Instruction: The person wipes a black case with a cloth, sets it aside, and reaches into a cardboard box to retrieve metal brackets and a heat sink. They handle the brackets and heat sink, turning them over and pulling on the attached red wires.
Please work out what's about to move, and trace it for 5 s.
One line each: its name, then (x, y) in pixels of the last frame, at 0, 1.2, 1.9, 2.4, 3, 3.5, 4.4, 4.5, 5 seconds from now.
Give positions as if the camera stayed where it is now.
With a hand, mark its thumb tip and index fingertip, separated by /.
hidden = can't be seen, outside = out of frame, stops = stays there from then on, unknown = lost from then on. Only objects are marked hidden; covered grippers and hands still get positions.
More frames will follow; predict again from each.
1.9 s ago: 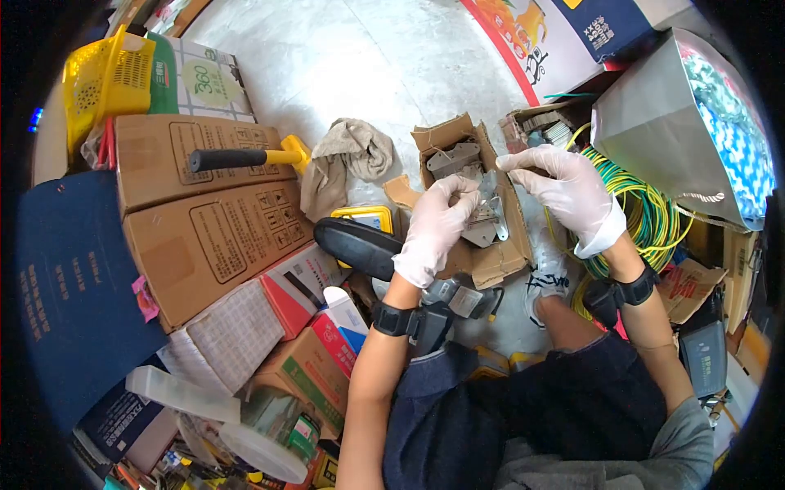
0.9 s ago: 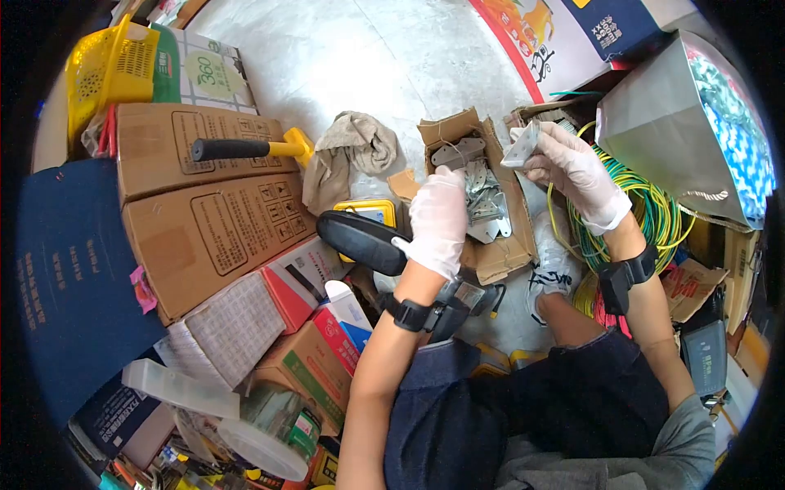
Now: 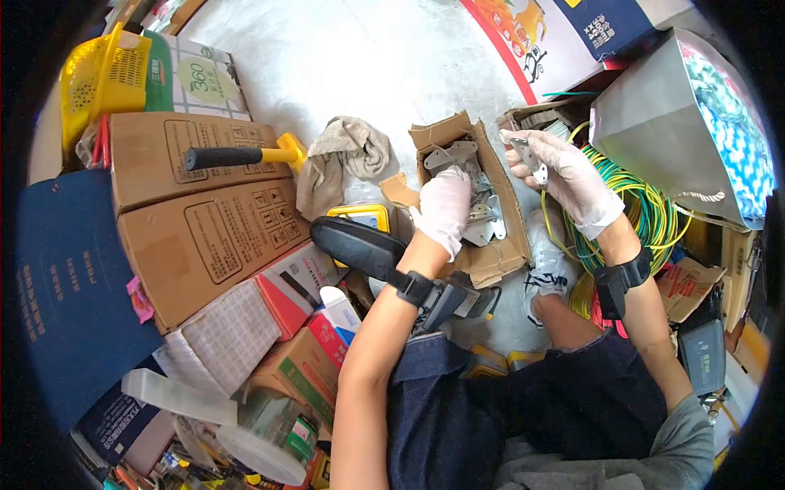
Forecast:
stack of metal brackets: (530, 159) (547, 159) (554, 155) (545, 161) (453, 205) (509, 166) (456, 213) (455, 215) (443, 211)
left hand: (458, 188)/(455, 188) (458, 209)/(456, 200) (535, 327)/(538, 323) (564, 314)/(564, 309) (387, 178)/(454, 150) (403, 177)/(448, 161) (422, 183)/(459, 159) (419, 184)/(456, 162) (422, 182)/(451, 168)
right hand: (532, 140)/(510, 137) (554, 122)/(522, 124) (559, 123)/(526, 118) (550, 132)/(521, 125) (459, 186)/(436, 155) (490, 167)/(470, 148) (472, 209)/(455, 190) (472, 204)/(452, 184) (496, 166)/(475, 139)

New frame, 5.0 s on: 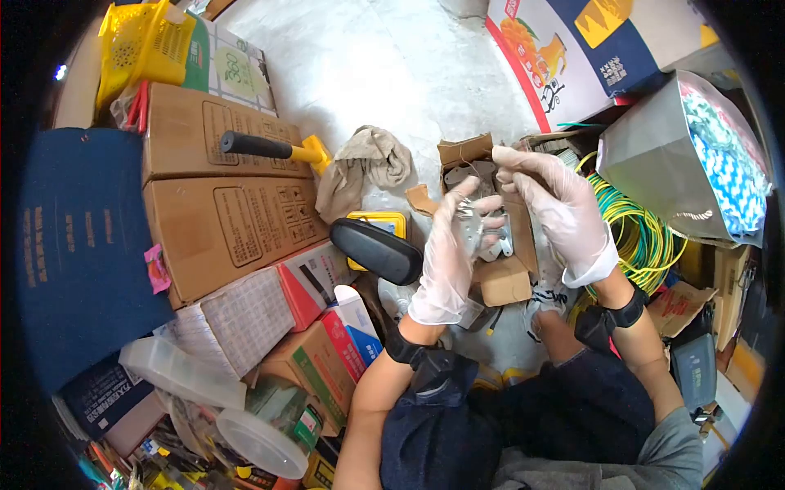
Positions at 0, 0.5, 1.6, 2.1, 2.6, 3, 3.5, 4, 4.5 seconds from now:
stack of metal brackets: (467, 218) (505, 206) hidden hidden hidden (517, 217) (419, 174) (473, 193) (456, 205)
short red wire: hidden hidden hidden hidden (676, 382) (678, 207) (482, 160) (503, 172) (515, 221)
left hand: (452, 190)/(476, 182) (499, 143)/(517, 176) (660, 340)/(633, 359) (652, 331)/(625, 349) (629, 294)/(636, 282) (533, 208)/(536, 156) (414, 175)/(425, 134) (470, 200)/(474, 153) (462, 225)/(459, 152)
right hand: (520, 180)/(504, 156) (633, 202)/(602, 180) (592, 379)/(590, 373) (602, 368)/(601, 365) (677, 395)/(671, 390) (701, 236)/(657, 236) (526, 171)/(508, 175) (539, 195)/(522, 190) (553, 232)/(550, 221)

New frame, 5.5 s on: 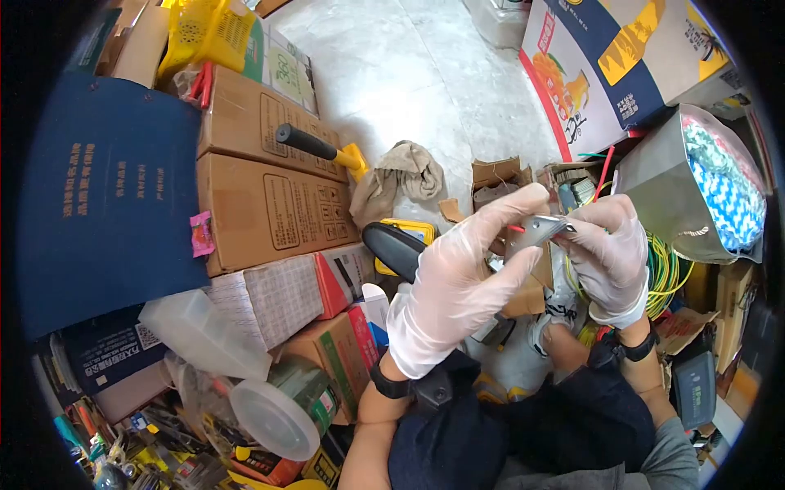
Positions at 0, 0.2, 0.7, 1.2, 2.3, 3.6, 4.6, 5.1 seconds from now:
stack of metal brackets: (540, 232) (552, 224) (550, 223) (524, 211) (511, 198) (424, 196) (435, 199) (437, 198)
short red wire: (589, 202) (601, 199) (586, 206) (527, 213) (525, 199) (433, 197) (442, 201) (444, 202)
left hand: (528, 257)/(530, 189) (547, 256)/(540, 194) (520, 221)/(511, 191) (498, 203)/(509, 188) (518, 207)/(519, 168) (414, 188)/(429, 170) (426, 194)/(442, 177) (430, 195)/(446, 177)
right hand: (560, 243)/(559, 222) (562, 239)/(567, 219) (560, 243)/(553, 217) (547, 236)/(543, 207) (564, 211)/(552, 198) (500, 240)/(498, 232) (510, 231)/(505, 229) (497, 234)/(495, 236)

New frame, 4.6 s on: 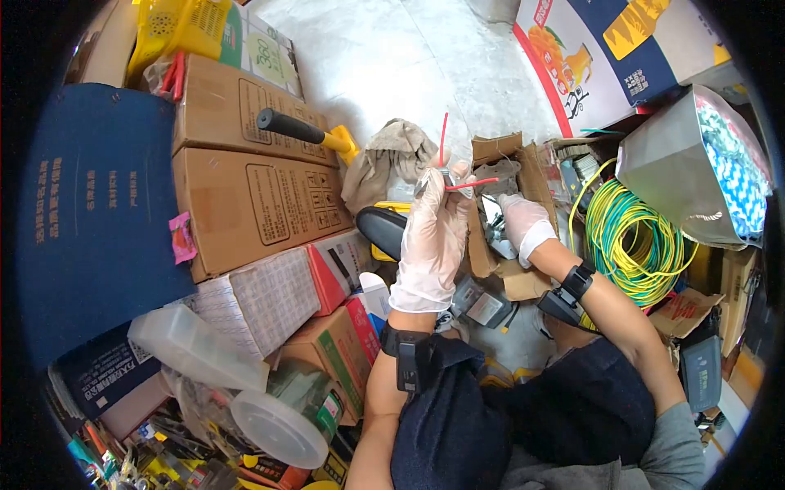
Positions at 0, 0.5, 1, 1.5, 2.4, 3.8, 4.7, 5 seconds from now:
stack of metal brackets: (435, 180) (437, 180) (434, 181) (477, 203) (501, 228) (523, 219) (525, 212) (521, 210)
short red wire: (444, 183) (446, 183) (442, 185) (475, 197) (515, 252) (535, 232) (534, 224) (531, 220)
small bunch of metal brackets: hidden hidden (493, 222) (532, 168) (539, 257) (577, 157) (562, 147) (544, 168)
left hand: (426, 176)/(442, 156) (431, 176)/(446, 156) (426, 177)/(442, 158) (463, 185)/(491, 168) (503, 237)/(539, 197) (535, 220)/(540, 196) (531, 212)/(536, 188) (525, 211)/(530, 187)
right hand: (512, 211)/(508, 209) (498, 214)/(496, 216) (491, 211)/(490, 206) (551, 198)/(550, 180) (555, 242)/(566, 231) (580, 179)/(596, 161) (581, 174)/(590, 160) (567, 187)/(574, 171)

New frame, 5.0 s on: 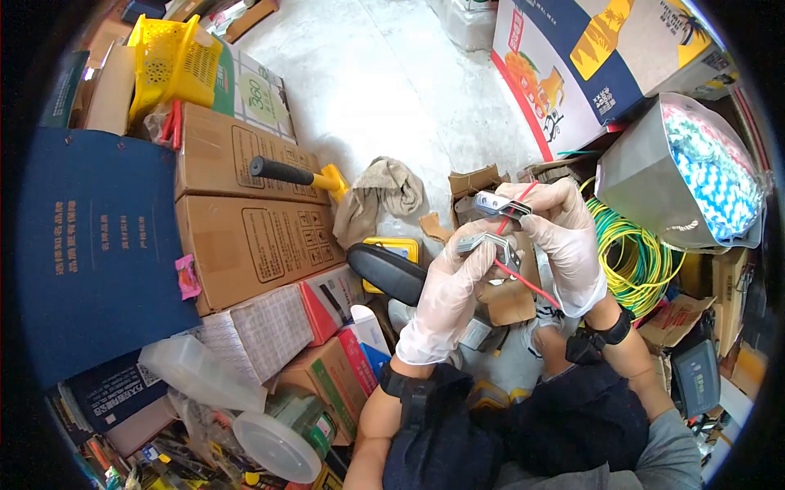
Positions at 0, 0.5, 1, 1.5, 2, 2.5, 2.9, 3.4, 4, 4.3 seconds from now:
stack of metal brackets: (486, 245) (470, 236) (468, 236) (468, 237) (429, 241) (416, 246) (421, 246) (434, 248) (459, 252) (463, 262)
short red wire: (495, 254) (486, 251) (488, 257) (477, 256) (433, 254) (421, 257) (424, 259) (438, 260) (465, 269) (463, 271)
small bunch of metal brackets: (502, 206) (477, 225) (473, 223) hidden hidden hidden hidden hidden hidden hidden
metal corner bracket: hidden hidden hidden hidden hidden hidden hidden (505, 234) (492, 234) (488, 231)
left hand: (487, 247)/(495, 222) (478, 237)/(482, 204) (487, 244)/(484, 213) (467, 229)/(480, 203) (401, 221)/(415, 216) (389, 226)/(403, 224) (396, 227)/(407, 226) (405, 223)/(420, 223) (475, 243)/(479, 233) (467, 236)/(472, 228)
right hand: (524, 222)/(532, 205) (503, 231)/(505, 220) (495, 229)/(500, 222) (494, 235)/(496, 229) (506, 212)/(500, 209) (483, 255)/(479, 248) (484, 244)/(482, 241) (519, 244)/(512, 229) (503, 240)/(491, 219) (496, 233)/(478, 217)

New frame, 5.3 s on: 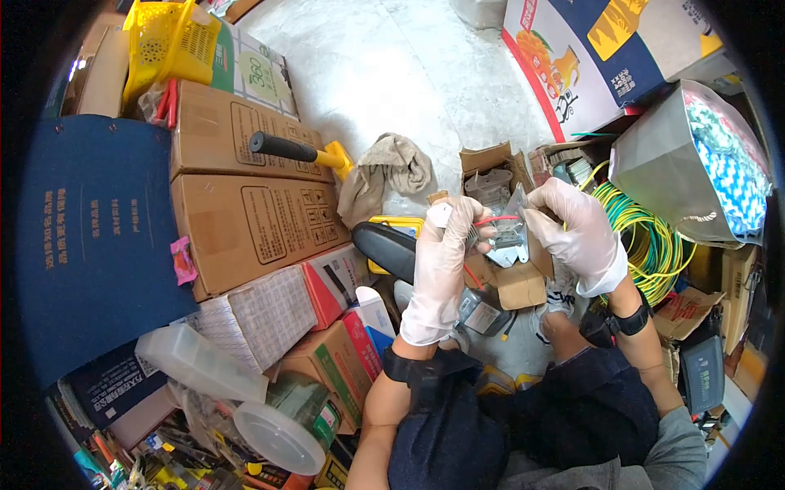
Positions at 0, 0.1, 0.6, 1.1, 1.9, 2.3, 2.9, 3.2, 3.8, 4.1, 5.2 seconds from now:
stack of metal brackets: (451, 222) (451, 222) (453, 221) (457, 223) (484, 241) (479, 234) (469, 238) (433, 234) (432, 236) (435, 236) (472, 235)
short red wire: (476, 227) (475, 227) (478, 226) (480, 228) (478, 250) (474, 246) (468, 253) (445, 257) (443, 258) (443, 256) (476, 262)
metal corner bracket: (518, 205) (517, 205) (518, 201) (516, 201) (501, 216) (475, 217) hidden hidden hidden hidden hidden
metal corner bracket: hidden hidden hidden hidden hidden hidden hidden hidden hidden (499, 239) (493, 216)
left hand: (459, 204)/(475, 210) (461, 203)/(477, 210) (469, 206)/(481, 209) (474, 205)/(485, 214) (476, 211)/(501, 197) (455, 200)/(493, 186) (448, 205)/(467, 209) (405, 196)/(416, 226) (406, 195)/(418, 225) (411, 197)/(423, 218) (443, 204)/(465, 200)
right hand: (533, 213)/(538, 210) (532, 216)/(537, 213) (523, 216)/(529, 214) (521, 208)/(523, 215) (516, 237)/(533, 225) (516, 232)/(508, 213) (527, 215)/(522, 213) (508, 254)/(504, 244) (488, 235)/(488, 234) (510, 242)/(510, 239) (513, 219)/(504, 215)

